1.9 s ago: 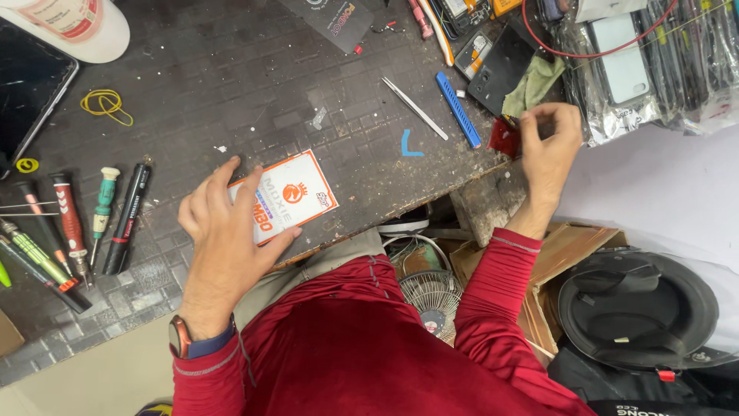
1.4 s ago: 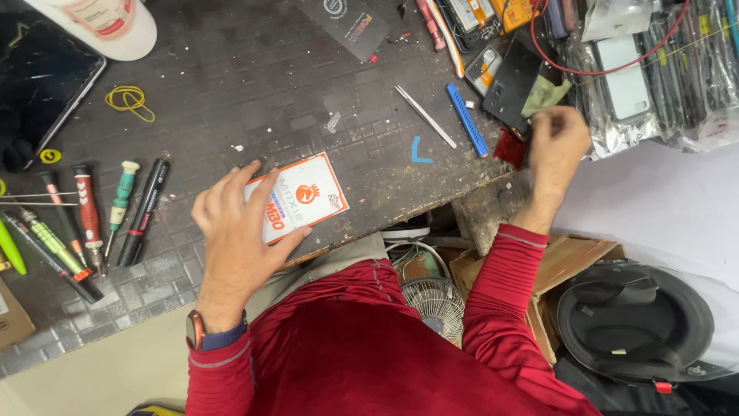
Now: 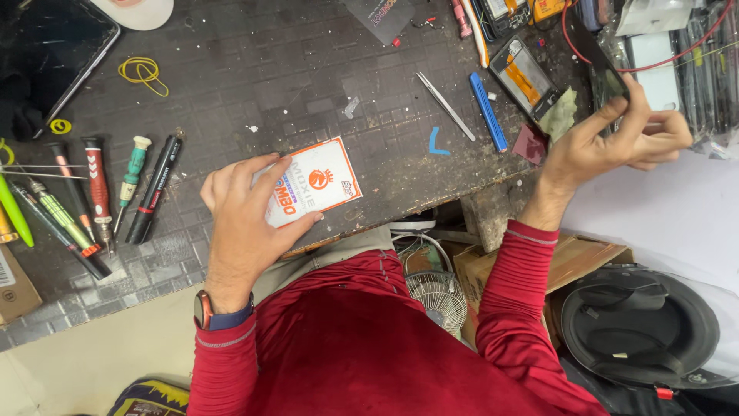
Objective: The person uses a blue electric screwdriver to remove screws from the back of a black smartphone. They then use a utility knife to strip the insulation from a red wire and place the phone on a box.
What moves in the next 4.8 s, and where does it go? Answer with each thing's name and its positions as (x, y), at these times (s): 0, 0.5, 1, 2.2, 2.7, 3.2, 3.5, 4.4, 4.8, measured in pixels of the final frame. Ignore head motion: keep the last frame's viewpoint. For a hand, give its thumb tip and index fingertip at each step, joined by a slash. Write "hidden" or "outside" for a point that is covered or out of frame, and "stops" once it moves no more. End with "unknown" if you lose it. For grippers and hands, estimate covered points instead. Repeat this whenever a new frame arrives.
white and orange Moxie Combo box: (305, 184) (306, 185) (308, 184) (307, 184) (287, 193) (284, 185) (284, 185) (284, 185) (288, 193)
black phone back cover: (598, 64) (343, 62) (202, 87) stops
black smartphone with exposed internals: (525, 79) (525, 79) (525, 79) (577, 102) (366, 187) (339, 210) (327, 210) (309, 193) (306, 194)
left hand: (317, 218)/(288, 162) (317, 218)/(288, 166) (319, 220)/(288, 167) (319, 218)/(289, 165) (326, 243)/(259, 167) (290, 227)/(286, 189) (280, 224)/(277, 198) (289, 242)/(244, 185) (289, 239)/(243, 173)
right hand: (623, 94)/(626, 75) (362, 82)/(367, 56) (461, 91)/(474, 67) (539, 113)/(611, 64) (365, 224)/(374, 130) (352, 252)/(348, 153) (390, 215)/(363, 166) (367, 212)/(352, 174) (360, 209)/(359, 140)

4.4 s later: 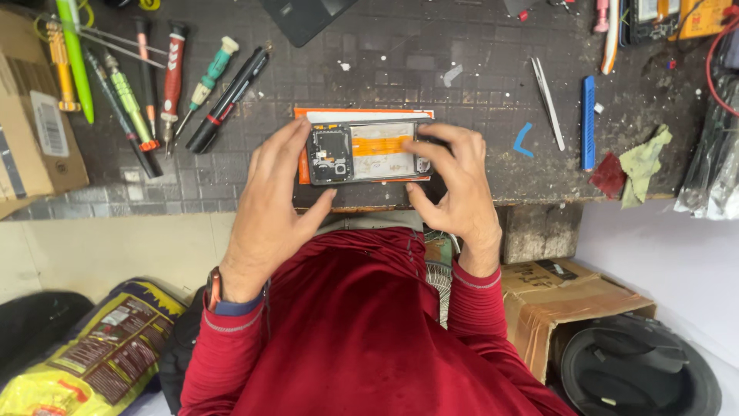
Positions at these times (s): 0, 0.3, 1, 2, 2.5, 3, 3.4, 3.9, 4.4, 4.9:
black phone back cover: (312, 12) (312, 12) (312, 12) (312, 12) (341, 11) (366, 11) (452, 137) (426, 194) (643, 188) (552, 162)
left hand: (328, 193)/(304, 122) (329, 190)/(306, 108) (326, 193)/(310, 125) (328, 188)/(310, 103) unknown
right hand: (412, 187)/(411, 145) (405, 182)/(431, 111) (403, 189)/(434, 115) (391, 186)/(422, 108) (393, 180)/(421, 102) (388, 181)/(416, 105) (495, 196)/(503, 113) (469, 207)/(482, 181) (629, 235)/(652, 217) (532, 198)/(548, 205)

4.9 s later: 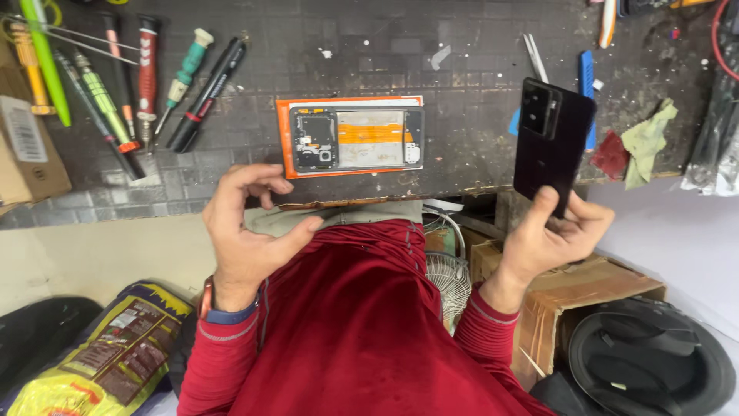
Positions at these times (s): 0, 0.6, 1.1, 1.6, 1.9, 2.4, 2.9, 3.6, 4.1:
black phone back cover: (552, 144) (428, 179) (379, 143) (351, 140) (348, 147) (357, 145) stops
blue and white glue tube: hidden hidden hidden hidden outside outside outside outside (419, 153)
small white glue cap: hidden hidden hidden hidden hidden hidden outside outside (377, 141)
left hand: (313, 214)/(271, 172) (355, 262)/(310, 156) (328, 197)/(254, 118) (339, 185)/(303, 106) (350, 183)/(313, 110) (345, 180)/(308, 110) (346, 172)/(309, 104) (353, 169)/(319, 102) (358, 167)/(325, 108)
right hand: (533, 183)/(550, 189) (426, 222)/(448, 232) (405, 162)/(407, 162) (390, 188)/(415, 116) (398, 183)/(420, 101) (444, 128)/(476, 56) outside outside (410, 156)/(416, 141)

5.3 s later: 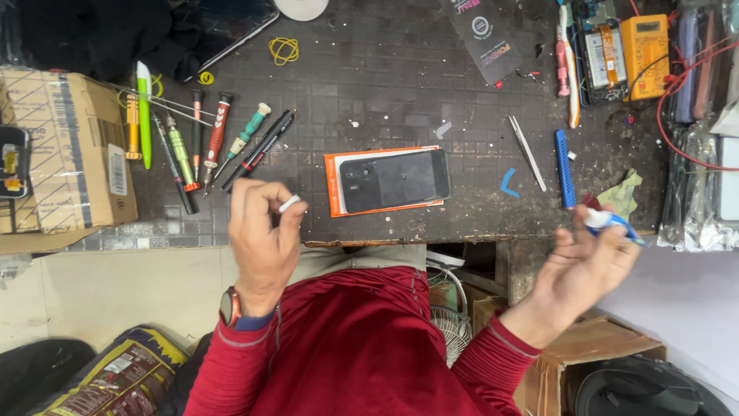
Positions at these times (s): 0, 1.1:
blue and white glue tube: (611, 225) (464, 223)
small white glue cap: (289, 203) (339, 135)
left hand: (304, 197)/(286, 196) (381, 205)/(355, 155)
right hand: (620, 229)/(612, 225) (450, 218)/(455, 203)

